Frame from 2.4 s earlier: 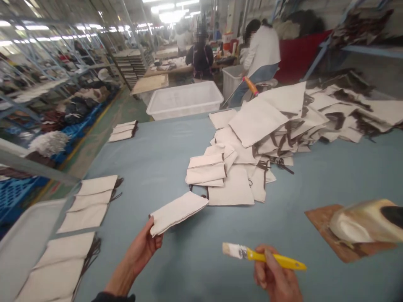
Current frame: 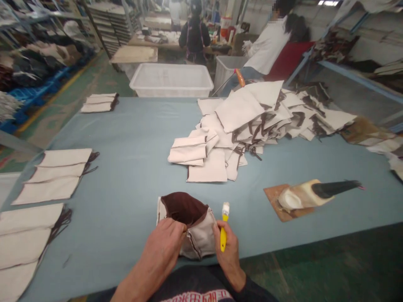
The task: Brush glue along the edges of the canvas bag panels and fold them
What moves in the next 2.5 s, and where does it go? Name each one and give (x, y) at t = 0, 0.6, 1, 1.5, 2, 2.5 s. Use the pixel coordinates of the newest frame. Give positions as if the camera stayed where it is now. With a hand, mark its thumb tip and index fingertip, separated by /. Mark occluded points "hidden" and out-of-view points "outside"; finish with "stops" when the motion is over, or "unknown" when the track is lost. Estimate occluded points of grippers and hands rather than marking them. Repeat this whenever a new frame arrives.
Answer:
cream canvas bag with brown lining: (189, 223) (209, 221) (213, 228) (217, 235) (221, 243) (233, 237)
yellow-handled glue brush: (224, 227) (230, 209) (229, 210) (243, 216) (243, 224) (287, 237)
left hand: (185, 234)/(188, 240) (196, 221)/(201, 218) (200, 225)/(209, 218) (188, 202)/(196, 219) (213, 237)/(214, 233) (223, 248)/(222, 231)
right hand: (215, 226)/(214, 229) (219, 210)/(216, 214) (218, 210)/(217, 215) (232, 215)/(231, 222) (234, 225)/(232, 230) (276, 241)/(270, 241)

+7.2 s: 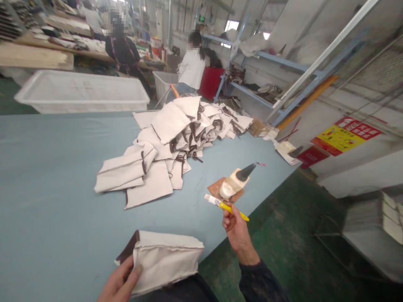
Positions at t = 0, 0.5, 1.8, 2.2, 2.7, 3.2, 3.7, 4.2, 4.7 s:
cream canvas bag with brown lining: (161, 260) (119, 287) (89, 279) (90, 277) (90, 276) (94, 274) (103, 286) outside outside
yellow-handled glue brush: (225, 207) (148, 245) (122, 274) (130, 267) (128, 275) (134, 268) (150, 252) (127, 265) (113, 280)
left hand: (146, 263)/(149, 255) (95, 301)/(115, 275) outside outside outside outside (83, 300)/(102, 276) outside/(109, 277) outside/(99, 289)
right hand: (233, 205)/(227, 207) (152, 231)/(152, 238) (119, 251)/(128, 266) (127, 249)/(135, 265) (129, 249)/(137, 264) (131, 248)/(138, 263) (153, 234)/(157, 245) (123, 254)/(125, 265) (106, 275)/(110, 289)

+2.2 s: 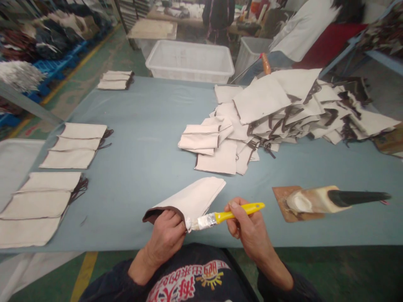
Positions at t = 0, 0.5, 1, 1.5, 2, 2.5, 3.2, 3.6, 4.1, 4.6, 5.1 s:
cream canvas bag with brown lining: (187, 202) (187, 201) (188, 201) (200, 215) (208, 231) (205, 237) (202, 230) (199, 225) (193, 218) (194, 215) (195, 221)
yellow-handled glue brush: (225, 216) (223, 220) (227, 218) (243, 215) (238, 216) (224, 219) (230, 227) (221, 223) (216, 210) (218, 210) (211, 204)
left hand: (182, 224)/(187, 233) (183, 220)/(186, 231) (185, 221)/(188, 230) (191, 215)/(197, 206) (198, 228)/(205, 212) (195, 228)/(203, 216) (193, 220)/(201, 210) (193, 216)/(200, 205) (186, 217)/(197, 205) (186, 217)/(201, 200) (186, 228)/(200, 203)
right hand: (229, 202)/(225, 216) (229, 202)/(226, 216) (230, 202)/(226, 216) (253, 202)/(246, 212) (240, 206)/(230, 214) (224, 213)/(218, 223) (228, 228)/(221, 235) (215, 223)/(210, 229) (214, 206)/(210, 212) (212, 205)/(209, 214) (208, 201)/(203, 208)

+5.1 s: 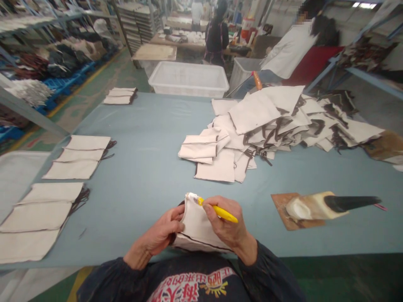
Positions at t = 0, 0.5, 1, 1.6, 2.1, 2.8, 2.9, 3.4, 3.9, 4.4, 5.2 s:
cream canvas bag with brown lining: (196, 226) (200, 225) (202, 215) (200, 219) (207, 216) (207, 218) (207, 217) (204, 216) (200, 215) (200, 214) (202, 219)
yellow-handled glue brush: (211, 207) (205, 196) (209, 184) (220, 208) (215, 232) (212, 242) (219, 238) (218, 239) (211, 245) (217, 242) (234, 212)
left hand: (188, 232)/(201, 208) (191, 228)/(204, 212) (194, 224)/(201, 218) (192, 231)/(201, 208) (193, 230)/(205, 218) (192, 230)/(204, 219) (191, 231)/(203, 219) (197, 225)/(204, 225) (194, 224)/(194, 236) (195, 225)/(199, 234) (195, 217)/(199, 216)
right hand: (208, 204)/(204, 211) (200, 194)/(196, 193) (206, 182)/(203, 184) (219, 205)/(212, 208) (213, 231)/(207, 234) (212, 241)/(204, 243) (216, 238)/(208, 239) (213, 241)/(207, 243) (210, 241)/(204, 248) (211, 238)/(206, 247) (242, 205)/(230, 211)

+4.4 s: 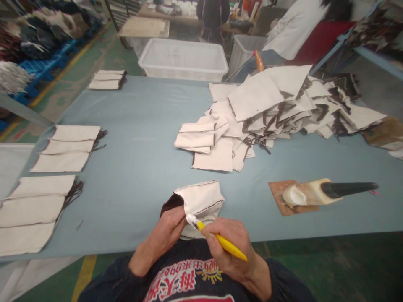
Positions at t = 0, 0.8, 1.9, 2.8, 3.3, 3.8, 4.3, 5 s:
cream canvas bag with brown lining: (196, 206) (198, 211) (202, 228) (200, 220) (206, 216) (200, 216) (200, 208) (197, 203)
yellow-handled glue brush: (213, 236) (231, 204) (239, 220) (213, 194) (223, 184) (232, 194) (211, 238) (215, 221)
left hand: (191, 217)/(195, 225) (190, 209)/(195, 208) (195, 223)/(197, 225) (194, 214)/(198, 214) (188, 220)/(192, 214) (184, 223)/(186, 228) (186, 219)/(187, 230) (190, 215)/(189, 221)
right hand: (207, 232)/(201, 241) (240, 197)/(227, 202) (241, 215)/(229, 218) (211, 195)/(206, 191) (220, 182)/(216, 181) (231, 191)/(224, 192) (209, 237)/(202, 242) (214, 216)/(206, 222)

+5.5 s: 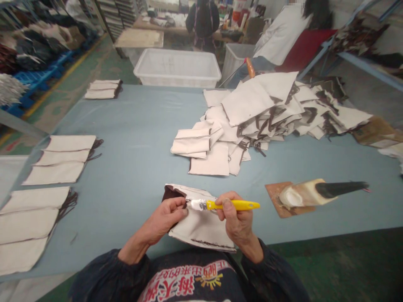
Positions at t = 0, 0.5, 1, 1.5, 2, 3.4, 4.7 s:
yellow-handled glue brush: (222, 205) (224, 216) (212, 211) (213, 200) (228, 200) (220, 230) hidden
left hand: (194, 211)/(196, 209) (190, 212)/(197, 210) (193, 215)/(198, 213) (196, 220)/(196, 218) (196, 223)/(200, 219) (188, 229)/(191, 236) (198, 221)/(204, 220)
right hand: (223, 200)/(215, 206) (221, 209)/(213, 215) (213, 209)/(206, 215) (212, 196)/(205, 202) (224, 193)/(218, 199) (217, 225)/(209, 229) unknown

